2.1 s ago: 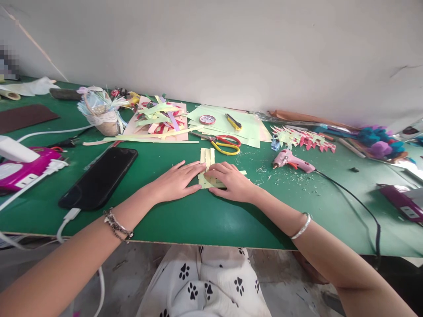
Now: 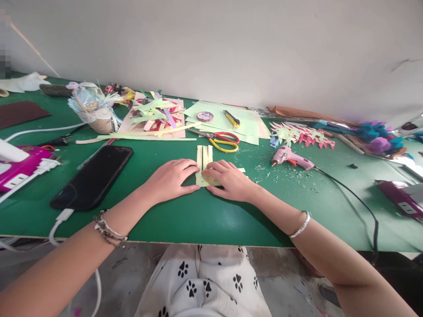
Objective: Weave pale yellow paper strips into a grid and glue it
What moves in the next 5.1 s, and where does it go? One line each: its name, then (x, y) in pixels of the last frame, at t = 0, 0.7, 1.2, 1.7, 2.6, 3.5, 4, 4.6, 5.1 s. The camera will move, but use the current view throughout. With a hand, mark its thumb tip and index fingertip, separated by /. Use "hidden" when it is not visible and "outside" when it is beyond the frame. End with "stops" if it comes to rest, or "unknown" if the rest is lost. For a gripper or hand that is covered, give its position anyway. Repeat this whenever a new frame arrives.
left hand: (200, 186)/(200, 172) (200, 187)/(199, 174) (200, 186)/(200, 174) (199, 187)/(199, 174) (199, 186)/(199, 174) (199, 185)/(195, 180) (200, 186)/(195, 179) (202, 186)/(199, 176) (203, 186)/(198, 178)
right hand: (208, 188)/(203, 177) (207, 188)/(205, 171) (207, 188)/(204, 170) (224, 184)/(215, 171) (227, 177)/(219, 177) (224, 176)/(220, 169) (226, 173)/(217, 168) (222, 168)/(218, 170) (223, 169)/(218, 170)

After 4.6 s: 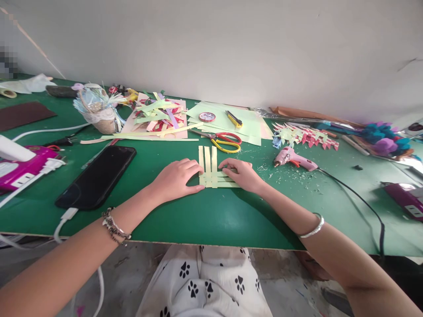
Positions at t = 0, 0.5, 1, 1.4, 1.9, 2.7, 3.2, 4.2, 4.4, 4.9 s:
right hand: (224, 168)/(220, 170) (225, 169)/(221, 170) (213, 188)/(208, 170) (212, 188)/(206, 172) (212, 187)/(206, 175) (218, 188)/(214, 171) (217, 188)/(211, 171) (218, 186)/(211, 175) stops

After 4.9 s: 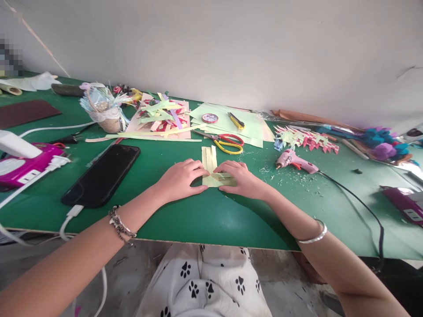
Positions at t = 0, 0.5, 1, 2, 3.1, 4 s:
woven pale yellow paper strips: (212, 174) (211, 174) (211, 174) (213, 172) (212, 163) (213, 175)
left hand: (207, 186)/(208, 177) (209, 189)/(209, 173) (209, 190)/(207, 173) (211, 183)/(206, 179) (209, 165)/(199, 173) (196, 201)/(209, 185)
right hand: (220, 187)/(214, 176) (218, 187)/(214, 180) (218, 189)/(215, 181) (220, 182)/(215, 180) (218, 166)/(224, 171) (220, 189)/(214, 179)

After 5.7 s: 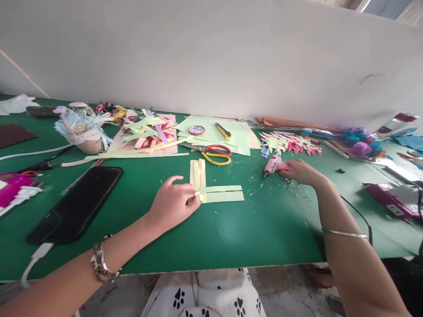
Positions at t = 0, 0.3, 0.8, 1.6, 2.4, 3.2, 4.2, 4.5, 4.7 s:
pink hot glue gun: (278, 166) (282, 160) (245, 162) (227, 178) (233, 177) (251, 178) (270, 179) (281, 175) (284, 164)
right hand: (280, 170)/(286, 170) (283, 167)/(292, 162) (245, 175)/(258, 173) (235, 184)/(239, 182) (244, 183)/(246, 181) (264, 185)/(266, 185) (283, 189)/(284, 188) (288, 185)/(292, 183) (284, 178)/(295, 179)

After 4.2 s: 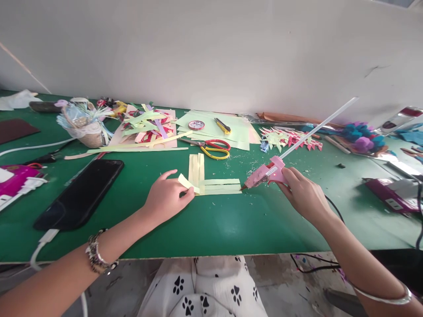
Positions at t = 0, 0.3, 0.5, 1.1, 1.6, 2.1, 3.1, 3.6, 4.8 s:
woven pale yellow paper strips: (204, 183) (204, 183) (203, 182) (195, 177) (196, 182) (201, 185) stops
pink hot glue gun: (267, 173) (279, 169) (282, 159) (279, 172) stops
right hand: (279, 182)/(281, 181) (285, 179)/(289, 176) (281, 172)/(292, 173) (191, 191)/(191, 185) (199, 181)/(202, 173) (230, 178)/(230, 180) (238, 189)/(234, 188) (240, 190)/(236, 187) (206, 217)/(205, 196)

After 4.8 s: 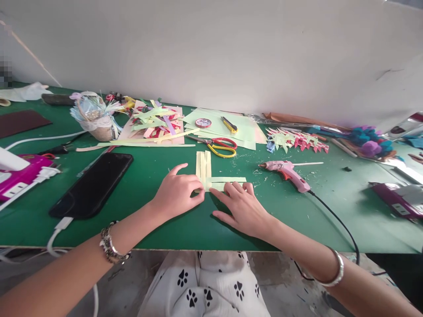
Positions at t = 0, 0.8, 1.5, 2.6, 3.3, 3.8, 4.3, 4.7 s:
left hand: (202, 189)/(203, 195) (202, 188)/(202, 195) (201, 188)/(201, 197) (202, 188)/(202, 196) (200, 187)/(200, 196) (205, 184)/(198, 193) (208, 183)/(209, 176) (218, 184)/(206, 172)
right hand: (214, 212)/(212, 192) (217, 207)/(217, 194) (237, 202)/(235, 193) (249, 200)/(249, 193) (231, 179)/(226, 178) (230, 179)/(227, 178) (227, 184)/(225, 180) (220, 178)/(221, 175)

